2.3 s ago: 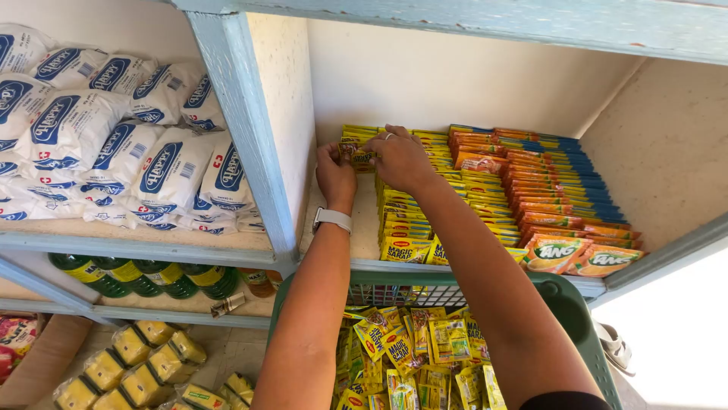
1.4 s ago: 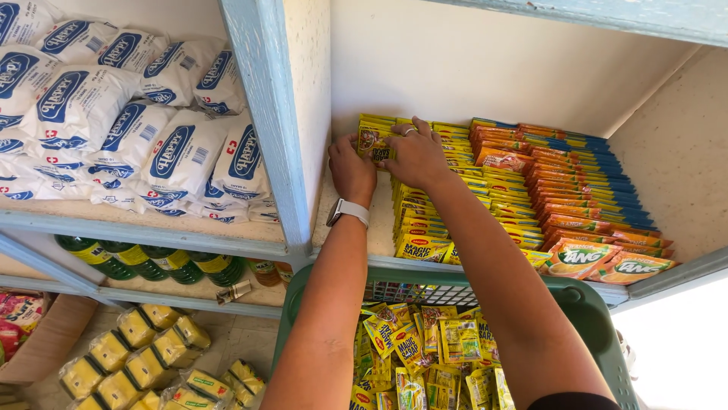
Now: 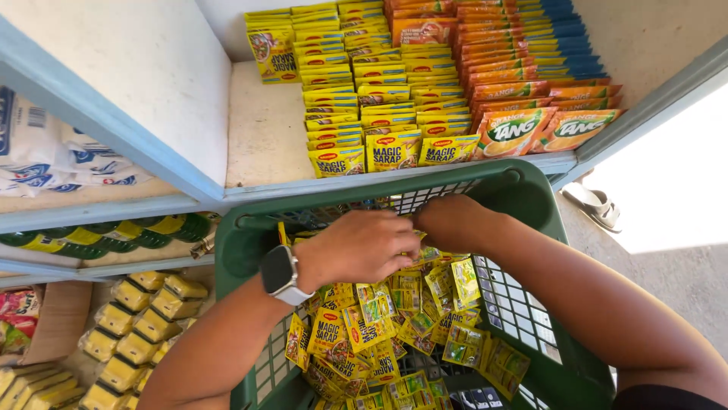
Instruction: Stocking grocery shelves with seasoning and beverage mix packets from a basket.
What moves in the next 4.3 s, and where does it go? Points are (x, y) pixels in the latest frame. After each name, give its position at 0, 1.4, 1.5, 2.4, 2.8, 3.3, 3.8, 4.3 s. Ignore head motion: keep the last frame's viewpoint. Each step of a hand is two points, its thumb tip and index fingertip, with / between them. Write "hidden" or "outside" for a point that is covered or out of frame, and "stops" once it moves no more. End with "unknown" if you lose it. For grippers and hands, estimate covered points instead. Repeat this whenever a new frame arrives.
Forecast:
yellow Magic Sarap seasoning packet: hidden (401, 229) (400, 227) (413, 140) (278, 2) outside (271, 54) (280, 65)
left hand: (412, 268)/(408, 258) (396, 222)/(401, 196) (403, 226)/(403, 199) (383, 172)/(375, 166) outside (255, 14)/outside (262, 64)/(255, 52) (273, 75)/(255, 61)
right hand: (428, 248)/(425, 238) (401, 279)/(432, 250) (397, 276)/(434, 250) (407, 176)/(398, 170) (367, 57)/(366, 34) (303, 1)/outside (299, 48)/(281, 36) (302, 62)/(296, 51)

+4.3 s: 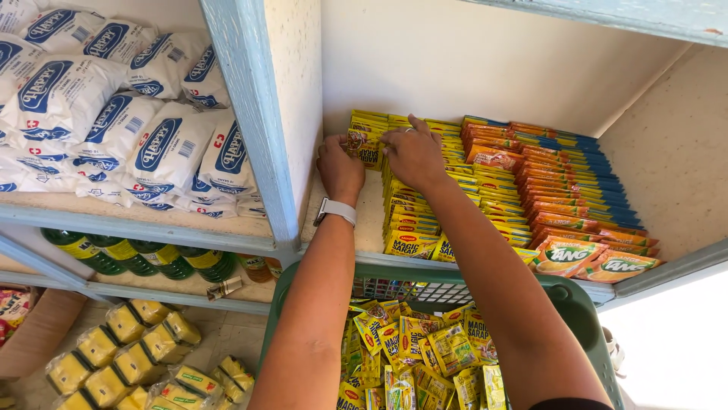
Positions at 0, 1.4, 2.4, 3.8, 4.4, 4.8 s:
yellow Magic Sarap seasoning packet: (364, 148) (366, 146) (370, 142) (386, 148) stops
yellow Magic Sarap seasoning packet: hidden hidden hidden hidden (465, 327) (518, 227)
left hand: (355, 153)/(344, 140) (370, 167)/(338, 131) (369, 155)/(334, 118) (411, 325)/(415, 312) (456, 349)/(441, 325) (473, 236)/(476, 212)
right hand: (387, 151)/(382, 142) (392, 147)/(393, 127) (457, 360)/(442, 327) (463, 363)/(456, 343) (454, 346)/(459, 333) (495, 256)/(499, 253)

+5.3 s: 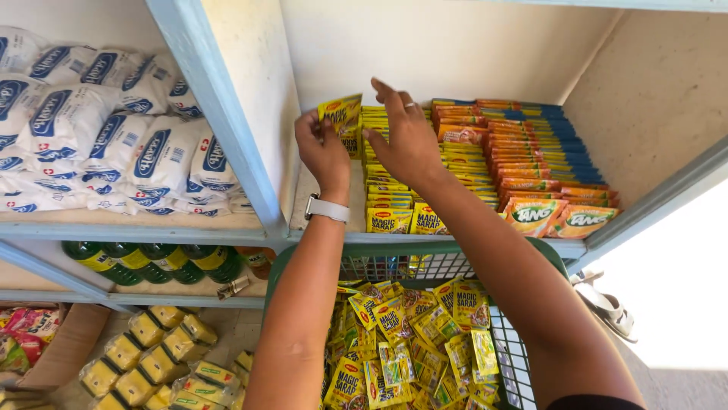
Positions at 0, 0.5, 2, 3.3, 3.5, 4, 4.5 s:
yellow Magic Sarap seasoning packet: (341, 123) (340, 142) (344, 138) (353, 134) stops
left hand: (329, 118)/(325, 113) (328, 144)/(323, 136) (346, 150)/(331, 134) (431, 274)/(434, 267) (417, 344)/(421, 332) (416, 332)/(439, 295) (399, 317)/(403, 310)
right hand: (367, 131)/(379, 76) (353, 154)/(354, 136) (353, 166)/(354, 138) (435, 300)/(432, 282) (439, 293)/(432, 272) stops

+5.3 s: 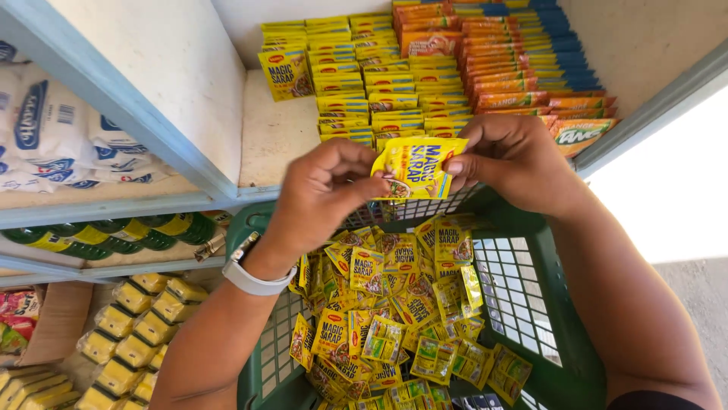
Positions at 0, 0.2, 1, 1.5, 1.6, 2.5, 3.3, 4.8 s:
yellow Magic Sarap seasoning packet: (416, 167) (408, 178) (401, 218) (397, 198) (396, 195) (396, 189) (401, 198) (296, 41)
left hand: (385, 190)/(380, 157) (376, 187)/(371, 170) (392, 200)/(389, 190) (388, 186)/(393, 177) (386, 182)/(391, 170) (379, 180)/(385, 166) (393, 194)/(384, 191) (282, 31)/(269, 10)
right hand: (450, 168)/(452, 165) (438, 177)/(441, 177) (420, 193)/(435, 190) (428, 187)/(416, 193) (424, 180)/(414, 182) (425, 171)/(414, 166) (409, 194)/(414, 182) (343, 42)/outside

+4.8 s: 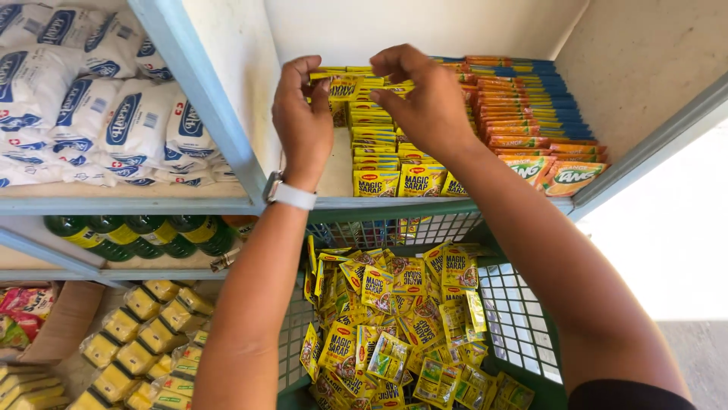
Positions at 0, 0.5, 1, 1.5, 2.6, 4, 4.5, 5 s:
yellow Magic Sarap seasoning packet: (339, 89) (322, 100) (327, 106) (330, 105) (324, 111) (336, 110) stops
yellow Magic Sarap seasoning packet: hidden hidden hidden hidden hidden hidden (420, 251) (414, 220)
left hand: (328, 81)/(320, 65) (317, 108)/(301, 90) (328, 123)/(306, 92) (331, 121)/(310, 90) (331, 125)/(288, 101) (411, 295)/(422, 283) (403, 255)/(403, 247) (403, 212)/(400, 201)
right hand: (376, 92)/(380, 60) (366, 109)/(357, 85) (356, 119)/(350, 98) (353, 120)/(348, 96) (426, 152)/(421, 119) (427, 282)/(420, 275) (435, 271)/(419, 240) (430, 241)/(422, 206)

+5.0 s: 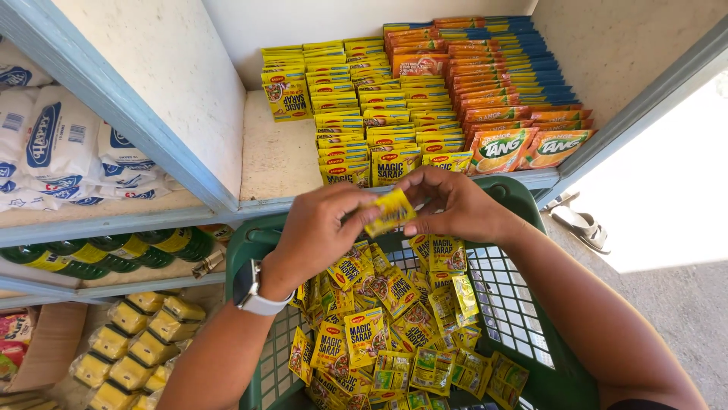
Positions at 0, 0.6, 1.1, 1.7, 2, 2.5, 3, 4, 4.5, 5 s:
yellow Magic Sarap seasoning packet: (388, 212) (373, 187) (268, 71) (280, 96) (285, 98) (288, 99) (289, 95) (292, 97) (283, 95) (287, 106)
left hand: (374, 206)/(371, 194) (364, 189)/(357, 149) (255, 64)/(234, 38) (279, 95)/(256, 81) (282, 102)/(256, 82) (290, 110)/(264, 92) (296, 110)/(269, 93) (299, 110)/(268, 92) (290, 110)/(259, 75) (399, 249)/(410, 243)
right hand: (408, 233)/(397, 195) (399, 170)/(398, 164) (295, 61)/(289, 51) (306, 99)/(297, 82) (307, 104)/(300, 86) (303, 110)/(301, 84) (306, 112)/(307, 85) (302, 105)/(305, 75) (378, 199)/(360, 157) (412, 273)/(419, 266)

